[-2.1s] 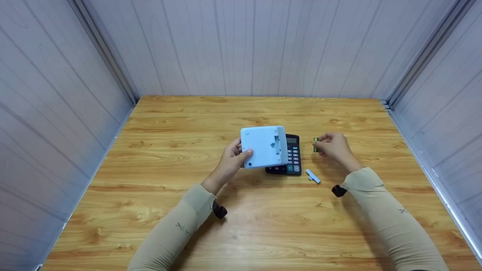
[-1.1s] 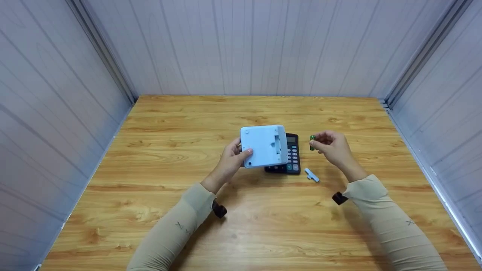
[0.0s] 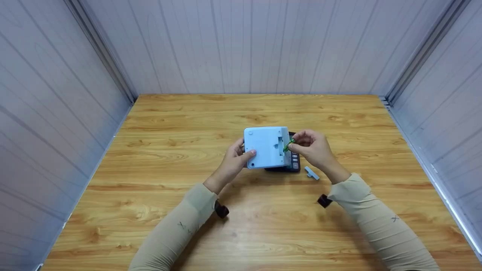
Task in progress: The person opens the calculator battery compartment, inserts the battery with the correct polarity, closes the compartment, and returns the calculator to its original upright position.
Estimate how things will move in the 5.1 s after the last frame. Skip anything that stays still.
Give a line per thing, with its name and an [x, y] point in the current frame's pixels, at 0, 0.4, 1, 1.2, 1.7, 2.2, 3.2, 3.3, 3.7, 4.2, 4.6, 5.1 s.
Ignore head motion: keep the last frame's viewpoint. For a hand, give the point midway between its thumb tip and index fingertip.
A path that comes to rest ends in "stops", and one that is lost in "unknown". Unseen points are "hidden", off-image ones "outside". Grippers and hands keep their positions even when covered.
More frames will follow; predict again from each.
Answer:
right hand: [288, 143] [286, 142] [283, 141] [284, 140] [284, 138] [285, 142] [290, 142] [293, 142] [301, 149] [304, 159] [305, 165] [304, 172]

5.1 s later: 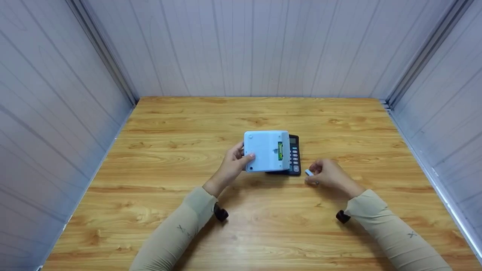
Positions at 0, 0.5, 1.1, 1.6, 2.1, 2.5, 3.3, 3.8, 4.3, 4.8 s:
light blue battery cover: [310, 174] [310, 174] [311, 172] [309, 160] [308, 152] [304, 150] [295, 149] [288, 149] [285, 150] [284, 152]
right hand: [305, 175] [306, 176] [306, 175] [304, 162] [303, 152] [300, 150] [291, 148] [285, 147] [282, 147] [282, 150]

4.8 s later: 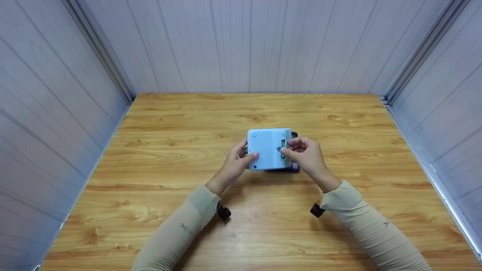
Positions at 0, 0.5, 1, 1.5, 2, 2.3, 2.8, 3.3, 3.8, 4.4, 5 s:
light blue calculator: [270, 149] [272, 151] [271, 150] [271, 150] [269, 151] [267, 148] [268, 140] [268, 140] [267, 143] [267, 141] [261, 136]
left hand: [256, 143] [258, 145] [256, 144] [257, 145] [259, 147] [257, 146] [255, 144] [259, 148] [263, 154] [254, 146] [250, 145]
right hand: [282, 147] [282, 151] [285, 145] [284, 144] [283, 145] [284, 145] [285, 140] [282, 137] [281, 140] [282, 138] [277, 130]

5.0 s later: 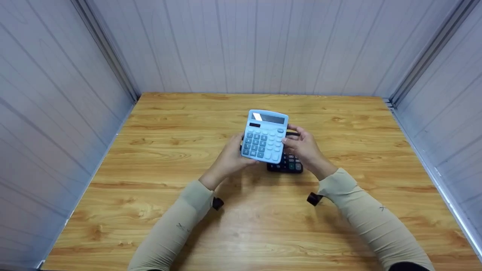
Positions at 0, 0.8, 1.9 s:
light blue calculator: [264, 136] [253, 133] [245, 144]
left hand: [253, 145] [240, 143] [235, 158]
right hand: [280, 131] [268, 132] [257, 147]

